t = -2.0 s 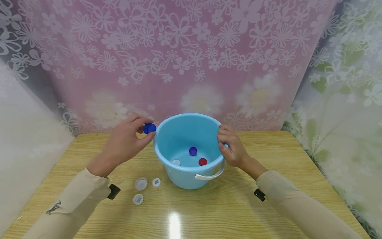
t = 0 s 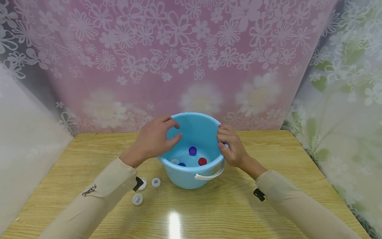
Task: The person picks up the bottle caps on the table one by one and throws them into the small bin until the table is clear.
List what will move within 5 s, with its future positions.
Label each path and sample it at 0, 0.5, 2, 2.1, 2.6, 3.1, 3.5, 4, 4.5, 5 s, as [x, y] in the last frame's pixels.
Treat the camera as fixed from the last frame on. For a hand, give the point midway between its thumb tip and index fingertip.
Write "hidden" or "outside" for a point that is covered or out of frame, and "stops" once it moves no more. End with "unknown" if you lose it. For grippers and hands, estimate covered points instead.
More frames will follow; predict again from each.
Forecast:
large translucent white cap: [143, 184] [143, 184] [141, 183] [141, 183] [141, 183] [132, 164] [126, 141] [151, 131] [174, 137] [181, 141]
left hand: [183, 133] [149, 127] [149, 182] [149, 182] [149, 182] [141, 163] [136, 140] [160, 131] [182, 137] [190, 143]

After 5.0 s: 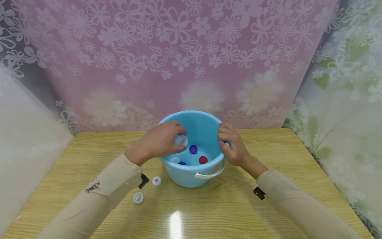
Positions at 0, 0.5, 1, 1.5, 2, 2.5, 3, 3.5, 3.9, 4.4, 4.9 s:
medium white cap with QR code: [138, 198] [138, 198] [138, 198] [138, 198] [138, 198] [138, 197] [138, 197] [137, 197] [134, 191] [125, 166] [137, 140]
left hand: [190, 142] [187, 134] [148, 122] [139, 151] [145, 183] [147, 195] [146, 197] [145, 197] [142, 191] [134, 166] [146, 141]

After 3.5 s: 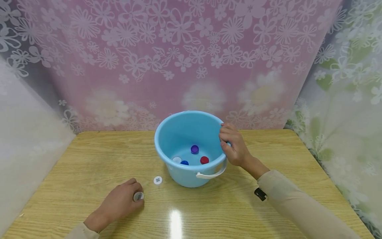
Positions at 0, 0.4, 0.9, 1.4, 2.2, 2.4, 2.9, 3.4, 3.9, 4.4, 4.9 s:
medium white cap with QR code: [138, 197] [135, 191] [127, 165] [140, 139] [175, 135] [177, 143] [177, 161] stops
left hand: [146, 196] [144, 190] [136, 166] [149, 140] [183, 135] [184, 136] [156, 126] [155, 168] [166, 180] [165, 183] [160, 174]

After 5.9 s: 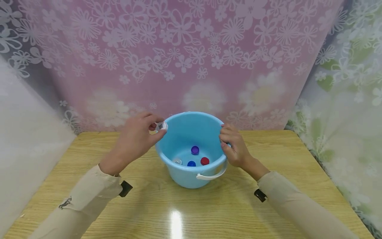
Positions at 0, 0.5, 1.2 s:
small white cap with QR code: [162, 127] [178, 134] hidden
left hand: [169, 128] [185, 135] unknown

